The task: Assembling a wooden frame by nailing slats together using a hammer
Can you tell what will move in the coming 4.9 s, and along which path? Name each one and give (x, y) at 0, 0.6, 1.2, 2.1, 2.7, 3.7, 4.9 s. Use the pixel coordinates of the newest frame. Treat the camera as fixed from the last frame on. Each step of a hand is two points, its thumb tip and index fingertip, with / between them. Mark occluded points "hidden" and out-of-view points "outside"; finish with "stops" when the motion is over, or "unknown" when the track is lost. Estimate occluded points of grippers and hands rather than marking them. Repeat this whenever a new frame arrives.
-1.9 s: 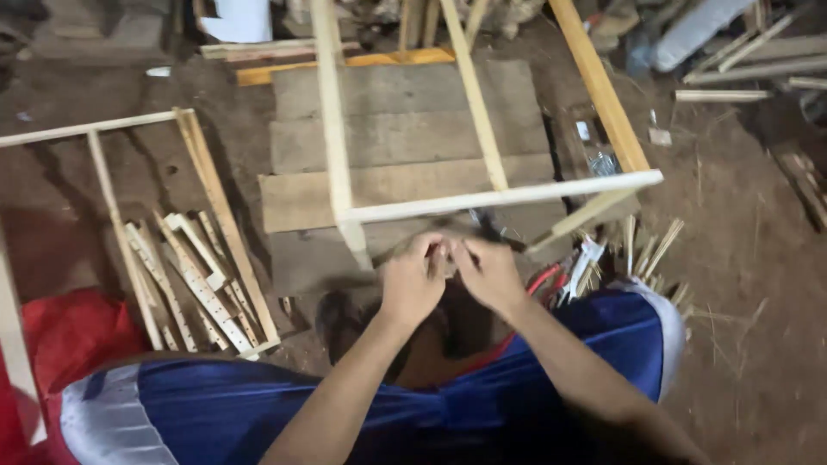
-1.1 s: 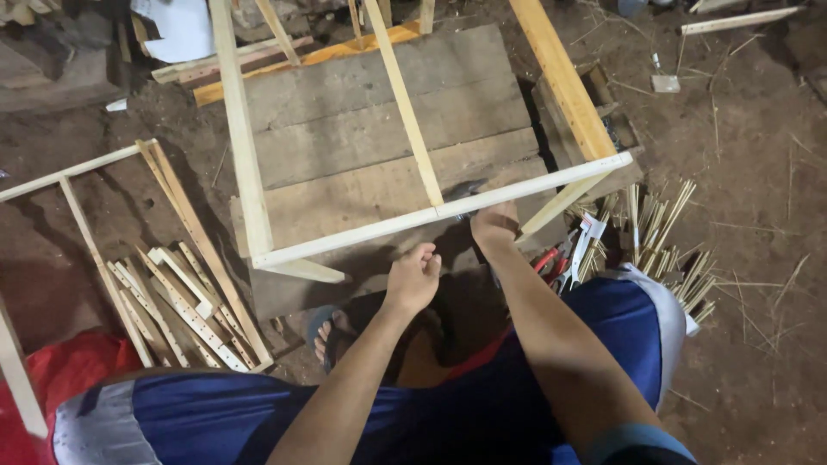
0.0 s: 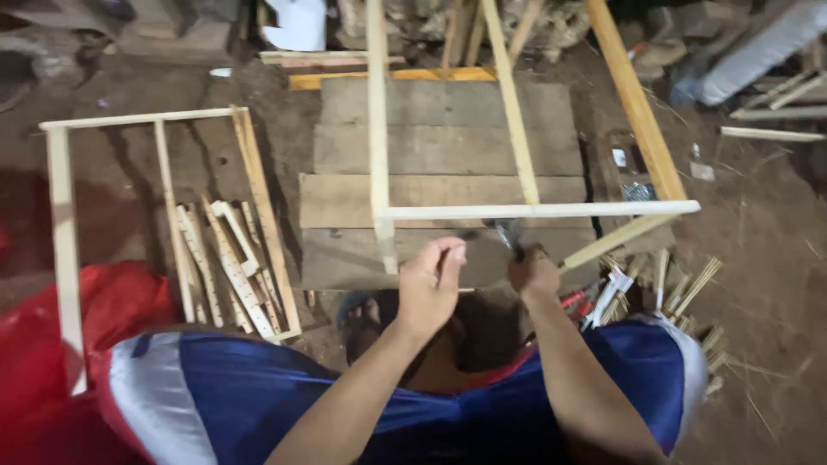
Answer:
dark metal hammer: (513, 243) (490, 253) (482, 238) (437, 220) (441, 216) (428, 224) (457, 251)
small steel nail: (461, 245) (389, 206) (397, 211) (397, 213) hidden hidden hidden
left hand: (457, 248)/(463, 243) (382, 203)/(390, 202) (391, 213)/(395, 208) (401, 216)/(399, 211) (391, 214)/(384, 195) (393, 192)/(403, 199) (368, 221)/(382, 208)
right hand: (518, 256)/(535, 247) (485, 281)/(491, 282) (497, 302)/(503, 240) (483, 281)/(475, 213) (478, 286)/(480, 214) (483, 277)/(489, 212) (463, 257)/(468, 262)

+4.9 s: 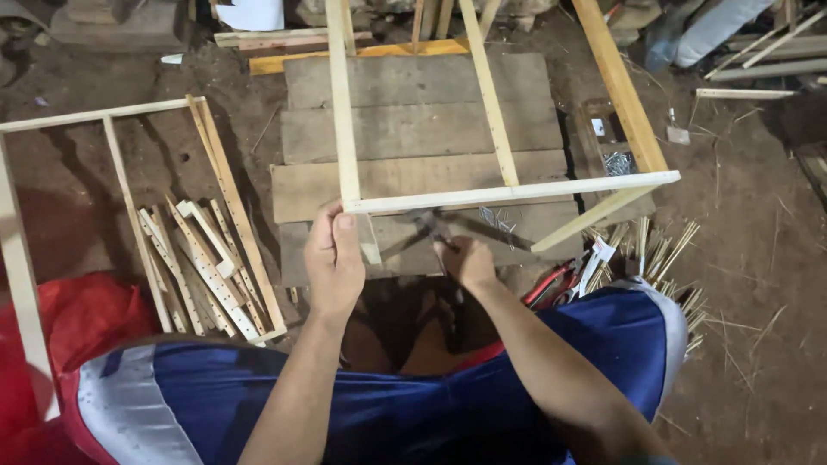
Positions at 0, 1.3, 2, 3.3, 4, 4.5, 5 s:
dark metal hammer: (438, 240) (446, 255) (446, 255) (446, 255) (441, 242) (480, 277) (408, 219)
small steel nail: hidden hidden (460, 219) (435, 243) (359, 210) (364, 209) (372, 212)
left hand: (344, 217)/(357, 203) (444, 276)/(443, 269) (454, 224)/(456, 224) (428, 245)/(433, 244) (354, 212)/(360, 209) (359, 216)/(360, 212) (373, 221)/(368, 211)
right hand: (445, 245)/(451, 249) (488, 218)/(495, 215) (463, 215)/(464, 210) (432, 245)/(431, 245) (441, 264)/(454, 274) (471, 324)/(469, 284) (463, 265)/(439, 198)

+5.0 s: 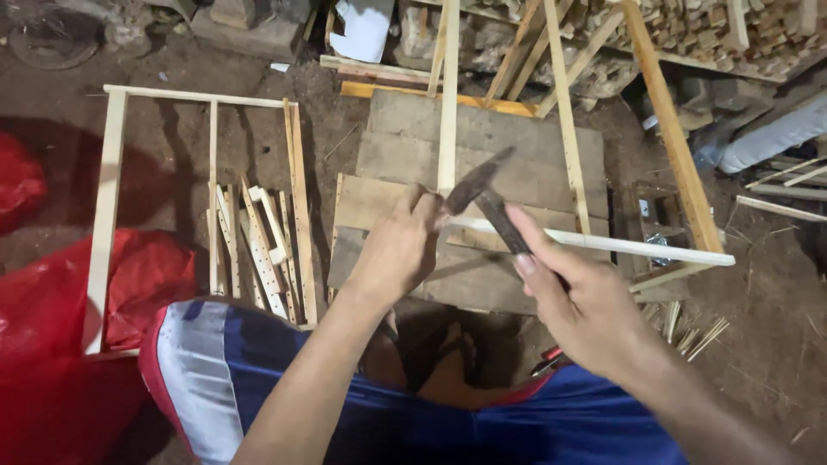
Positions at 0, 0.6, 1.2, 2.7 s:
dark metal hammer: (495, 211) (485, 210) (491, 204) (439, 276)
left hand: (443, 218)/(440, 209) (449, 230)/(433, 185) (451, 224)/(433, 182) (330, 288)/(331, 290)
right hand: (526, 267)/(513, 206) (515, 263)/(509, 205) (513, 255)/(513, 199) (446, 291)/(455, 293)

